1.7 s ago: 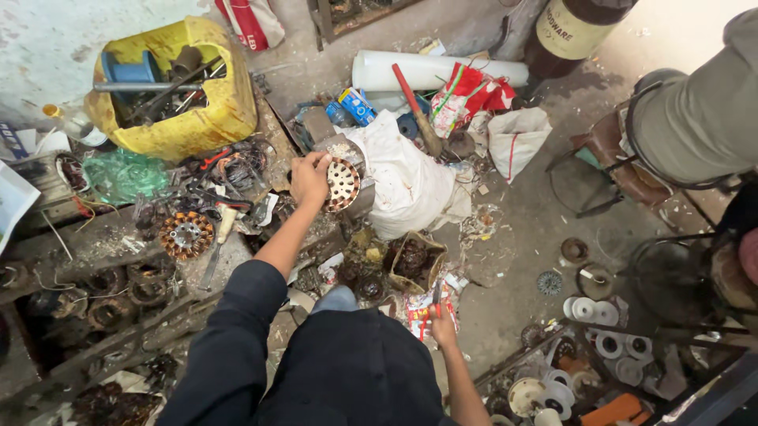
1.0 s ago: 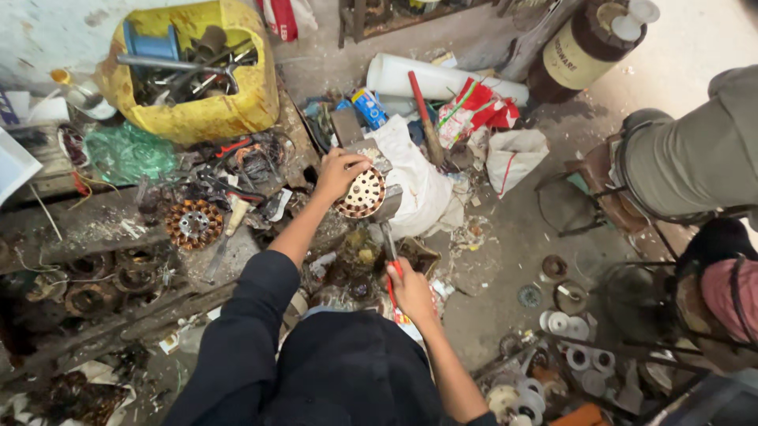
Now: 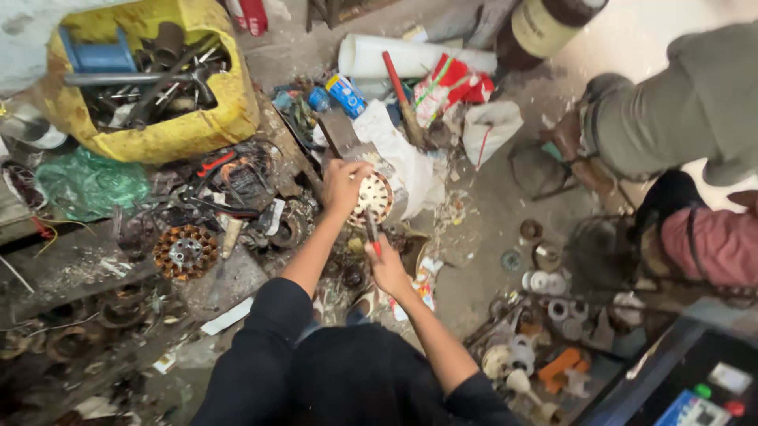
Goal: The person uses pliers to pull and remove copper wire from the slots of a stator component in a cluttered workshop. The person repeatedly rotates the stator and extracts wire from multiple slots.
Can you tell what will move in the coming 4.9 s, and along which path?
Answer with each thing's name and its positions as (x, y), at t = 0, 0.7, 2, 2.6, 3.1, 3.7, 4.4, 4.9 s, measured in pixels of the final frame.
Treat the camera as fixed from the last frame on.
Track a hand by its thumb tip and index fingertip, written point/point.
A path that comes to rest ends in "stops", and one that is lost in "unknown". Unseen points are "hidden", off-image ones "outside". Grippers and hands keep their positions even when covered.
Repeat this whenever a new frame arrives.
red-handled pliers: (373, 235) (432, 331) (398, 275) (411, 283) (392, 238) (387, 271) (402, 274) (378, 245)
left hand: (371, 168)/(368, 164) (357, 173)/(345, 168) (368, 169)/(363, 162) (362, 167)/(352, 162) (367, 167)/(367, 161) (359, 165)/(357, 159) (362, 172)/(358, 164) (363, 171)/(358, 165)
right hand: (365, 242)/(366, 240) (422, 315)/(422, 318) (395, 275)/(398, 268) (409, 288)/(410, 285) (394, 243)/(391, 243) (385, 268)/(388, 261) (400, 279)/(402, 273) (381, 246)/(375, 249)

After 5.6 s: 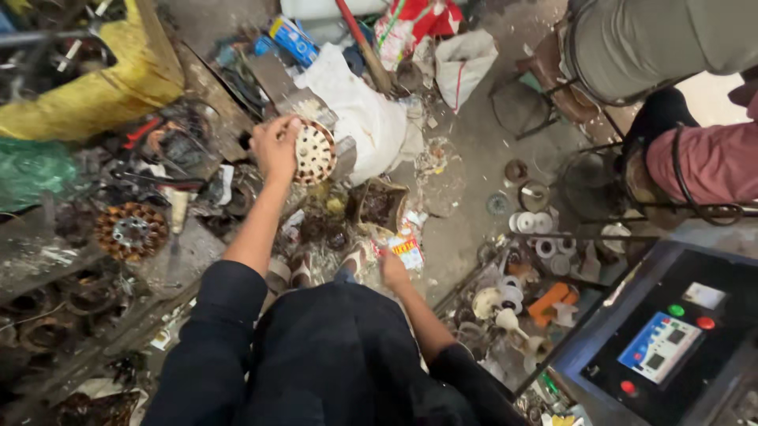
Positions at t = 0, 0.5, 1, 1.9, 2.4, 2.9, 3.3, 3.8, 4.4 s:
red-handled pliers: (380, 251) (388, 238) (348, 195) (408, 290) (352, 213) (342, 195) (365, 239) (394, 246) (369, 203)
round slotted stator with cream face: (308, 153) (313, 150) (322, 149) (311, 153) (320, 150) (324, 148) (316, 154) (320, 151) (325, 149)
left hand: (298, 121)/(291, 114) (308, 120)/(294, 111) (314, 118)/(310, 114) (297, 118)/(289, 116) (318, 120)/(310, 113) (319, 118)/(314, 115) (312, 118)/(306, 112) (314, 121)/(307, 116) (319, 119)/(315, 116)
right hand: (375, 256)/(378, 250) (379, 240)/(382, 237) (349, 198)/(348, 204) (399, 274)/(398, 275) (349, 222)/(355, 220) (331, 196)/(327, 202) (366, 232)/(363, 221) (388, 244)/(390, 240) (371, 213)/(376, 205)

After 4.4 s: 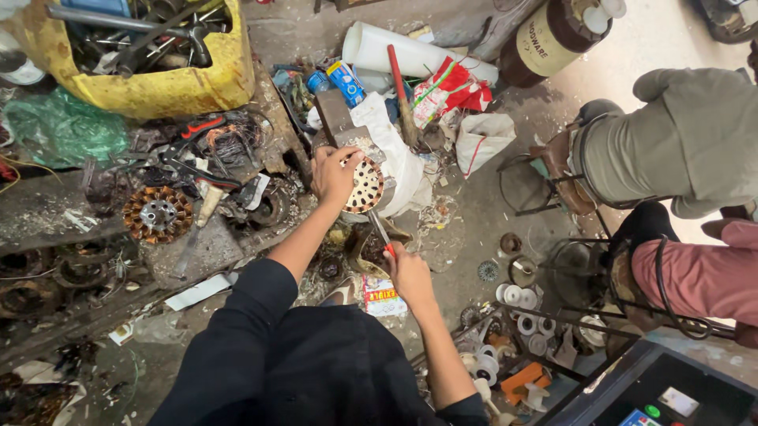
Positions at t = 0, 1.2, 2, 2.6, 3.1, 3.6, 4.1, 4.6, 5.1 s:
red-handled pliers: (386, 243) (380, 227) (373, 237) (360, 236) (369, 236) (361, 226) (362, 223) (375, 215) (371, 251)
round slotted stator with cream face: (359, 185) (357, 184) (352, 184) (346, 180) (350, 185) (340, 181) (339, 180) (339, 180) (348, 183)
left hand: (361, 156)/(357, 153) (356, 154)/(351, 151) (354, 154)/(348, 149) (348, 155)/(341, 149) (345, 157)/(344, 150) (343, 150)/(335, 145) (341, 149)/(333, 147) (341, 150)/(333, 147) (349, 151)/(343, 145)
right hand: (386, 253)/(391, 246) (389, 245)/(389, 238) (366, 238)/(361, 240) (359, 241)/(362, 245) (361, 243)/(363, 242) (353, 235)/(356, 237) (355, 231)/(356, 232) (375, 233)/(385, 217) (366, 252)/(357, 252)

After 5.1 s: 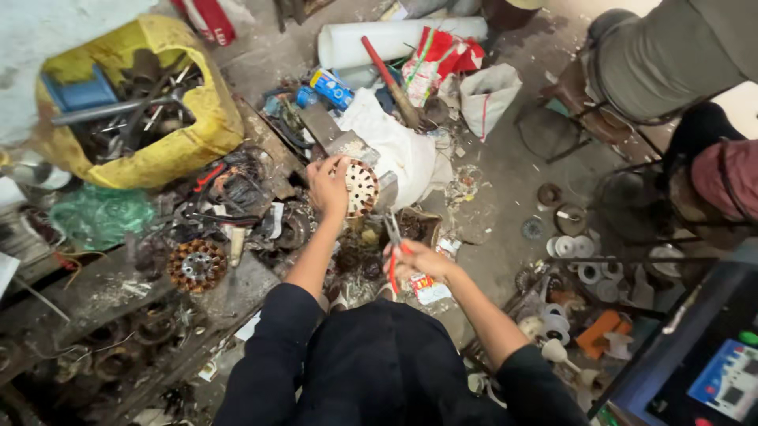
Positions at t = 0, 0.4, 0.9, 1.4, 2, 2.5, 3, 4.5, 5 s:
red-handled pliers: (396, 247) (371, 241) (359, 231) (371, 223) (441, 315) (388, 244) (380, 239) (379, 227) (389, 246)
right hand: (391, 250)/(383, 252) (368, 244)/(360, 252) (369, 246)/(371, 235) (380, 232)/(382, 227) (438, 306)/(438, 304) (388, 255)/(394, 251) (392, 260)/(395, 253) (380, 235)/(381, 227) (384, 253)/(375, 250)

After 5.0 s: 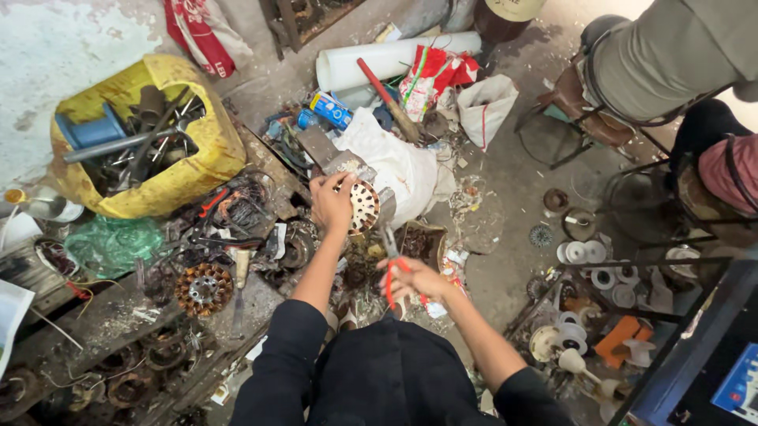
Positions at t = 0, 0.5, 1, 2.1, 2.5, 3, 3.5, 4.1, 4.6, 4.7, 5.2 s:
red-handled pliers: (393, 260) (367, 263) (373, 250) (404, 270) (398, 254) (396, 254) (384, 264) (382, 247) (381, 245) (386, 257) (450, 335)
right hand: (389, 268)/(379, 266) (367, 268)/(354, 271) (375, 259)/(377, 254) (405, 278)/(405, 277) (402, 264)/(405, 259) (405, 269)/(410, 263) (383, 257)/(376, 265) (379, 255)/(380, 249) (379, 254)/(383, 246) (382, 262)/(385, 251) (435, 319)/(438, 313)

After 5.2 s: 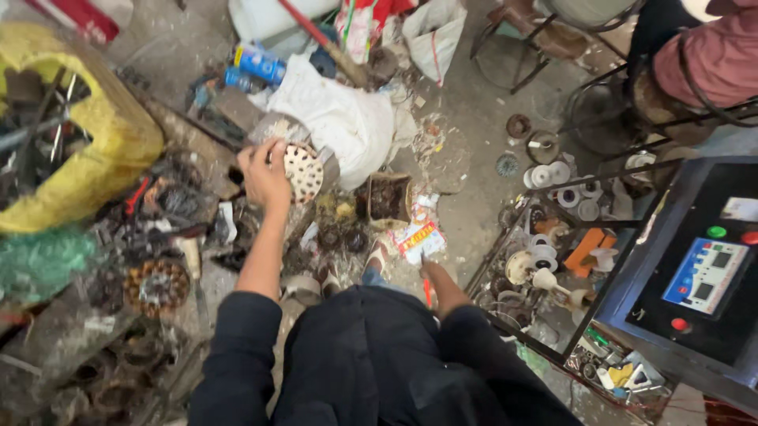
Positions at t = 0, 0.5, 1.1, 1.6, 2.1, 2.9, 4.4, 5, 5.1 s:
red-handled pliers: (425, 277) (427, 242) (358, 212) (357, 207) (357, 207) (344, 196) (335, 201) (336, 214) (330, 213)
left hand: (282, 145)/(275, 143) (293, 139)/(284, 131) (297, 139)/(293, 133) (298, 141)/(295, 135) (300, 143)/(296, 137) (298, 135)/(295, 132) (291, 139)/(286, 134) stops
right hand: (408, 265)/(411, 259) (421, 234)/(428, 223) (361, 224)/(364, 215) (365, 219)/(369, 210) (368, 218)/(371, 210) (365, 208)/(361, 201) (345, 216)/(355, 214) (337, 210)/(331, 222) (332, 209)/(328, 222)

